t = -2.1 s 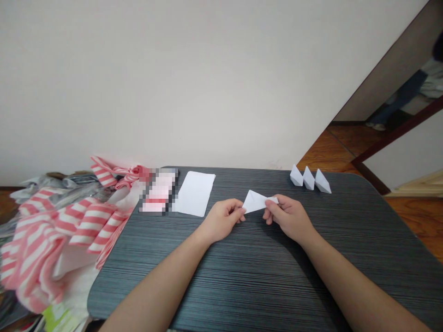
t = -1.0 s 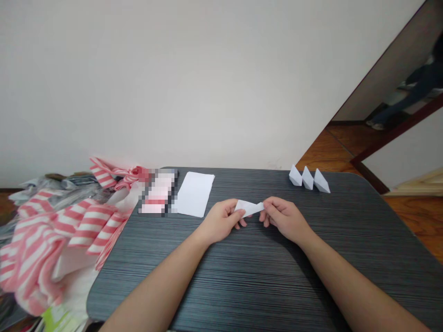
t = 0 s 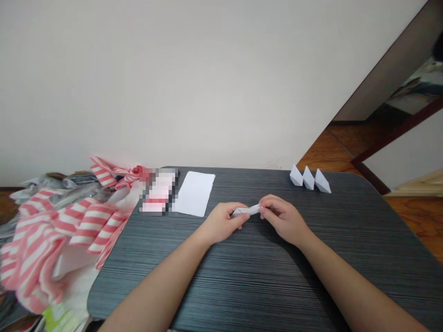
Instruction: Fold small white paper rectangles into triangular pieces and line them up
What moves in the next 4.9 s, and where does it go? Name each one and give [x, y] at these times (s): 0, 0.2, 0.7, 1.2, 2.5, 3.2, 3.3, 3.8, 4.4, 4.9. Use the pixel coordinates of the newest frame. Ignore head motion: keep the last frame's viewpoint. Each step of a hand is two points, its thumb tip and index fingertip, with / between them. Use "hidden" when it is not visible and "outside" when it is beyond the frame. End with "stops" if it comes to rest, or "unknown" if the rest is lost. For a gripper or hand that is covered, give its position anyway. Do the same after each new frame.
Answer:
right hand: [262, 208]/[263, 217] [261, 209]/[260, 214] [261, 209]/[256, 207] [259, 212]/[253, 209] [260, 212]/[256, 212] [258, 213]/[254, 216] [258, 212]/[255, 215] [257, 212]/[256, 210] [257, 213]/[256, 217] [256, 214]/[255, 219]

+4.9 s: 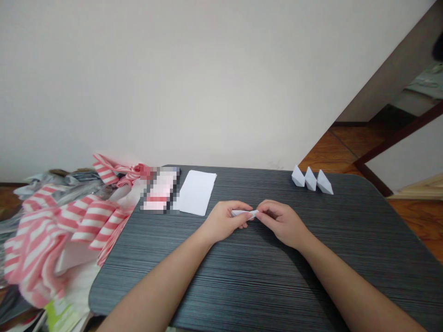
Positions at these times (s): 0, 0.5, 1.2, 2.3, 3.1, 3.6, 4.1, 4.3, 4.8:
folded white paper piece: [246, 214] [247, 216] [243, 220] [247, 218] [246, 219] [245, 218] [245, 219] [245, 219] [246, 224]

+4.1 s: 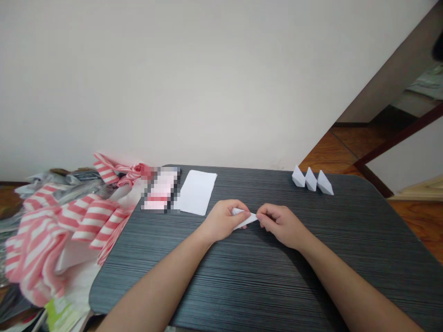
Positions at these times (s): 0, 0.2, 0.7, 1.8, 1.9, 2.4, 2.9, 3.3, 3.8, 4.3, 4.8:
folded white paper piece: [245, 219] [245, 219] [246, 224] [252, 219] [251, 219] [252, 213] [254, 213] [251, 205] [250, 210] [250, 212] [250, 214]
left hand: [251, 214]/[250, 216] [250, 213]/[250, 216] [251, 215]/[253, 218] [259, 229]/[257, 215] [258, 226]/[255, 213] [254, 219]/[253, 205] [249, 211]/[253, 199] [244, 205]/[246, 193] [249, 209]/[248, 197] [251, 214]/[249, 200] [252, 216]/[252, 208]
right hand: [260, 216]/[260, 224] [260, 216]/[260, 223] [261, 211]/[263, 219] [256, 220]/[256, 221] [257, 220]/[256, 220] [258, 216]/[252, 207] [265, 209]/[254, 202] [266, 212]/[253, 204] [263, 218]/[248, 209] [260, 216]/[251, 207] [260, 215]/[253, 214]

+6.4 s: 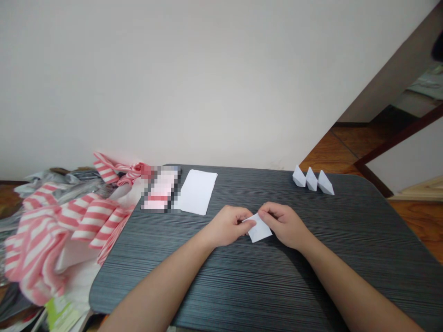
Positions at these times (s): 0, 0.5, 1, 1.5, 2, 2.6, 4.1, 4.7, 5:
folded white paper piece: [258, 228] [254, 219] [253, 214] [252, 213] [252, 213] [253, 212] [250, 227] [253, 217] [250, 214]
left hand: [254, 223]/[251, 231] [253, 215]/[254, 221] [256, 220]/[254, 218] [254, 220]/[253, 218] [254, 217]/[252, 222] [250, 209]/[251, 225] [252, 214]/[249, 220] [253, 212]/[252, 215] [252, 212]/[250, 219]
right hand: [260, 213]/[262, 222] [259, 215]/[263, 224] [258, 215]/[261, 220] [258, 216]/[262, 226] [261, 213]/[265, 226] [262, 212]/[269, 225] [256, 224]/[261, 235] [259, 215]/[265, 229] [259, 215]/[265, 227]

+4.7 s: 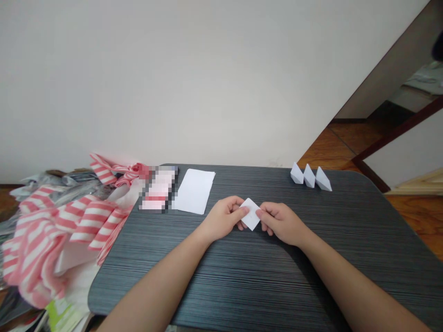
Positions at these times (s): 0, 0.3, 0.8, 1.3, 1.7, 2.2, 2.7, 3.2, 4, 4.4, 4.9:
left hand: [250, 209]/[250, 213] [250, 210]/[248, 216] [246, 204]/[249, 210] [246, 203]/[252, 214] [249, 208]/[254, 220] [252, 214]/[255, 221] [251, 212]/[255, 221] [250, 211]/[255, 220] [253, 214]/[252, 224] [252, 212]/[251, 223] [249, 208]/[249, 219]
right hand: [257, 212]/[263, 226] [257, 212]/[263, 224] [259, 213]/[252, 204] [259, 214]/[253, 214] [261, 208]/[258, 213] [261, 208]/[259, 211] [260, 209]/[257, 201] [259, 209]/[261, 218] [256, 212]/[262, 223] [256, 213]/[263, 227] [259, 210]/[266, 225]

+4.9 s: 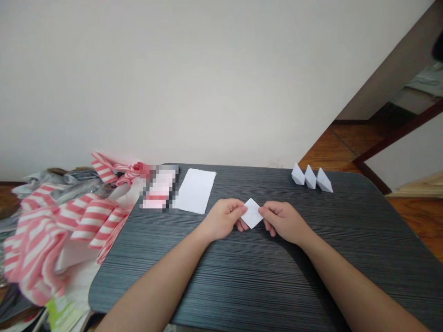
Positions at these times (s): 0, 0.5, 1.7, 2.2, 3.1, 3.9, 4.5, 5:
left hand: [250, 208]/[250, 219] [253, 215]/[251, 223] [246, 203]/[246, 208] [250, 208]/[253, 214] [253, 214]/[251, 215] [250, 210]/[251, 216] [249, 210]/[247, 216] [252, 212]/[255, 219]
right hand: [259, 211]/[267, 226] [257, 215]/[263, 228] [265, 207]/[257, 204] [262, 209]/[257, 208] [257, 214]/[253, 211] [261, 212]/[253, 208] [257, 220]/[249, 219] [258, 213]/[258, 217]

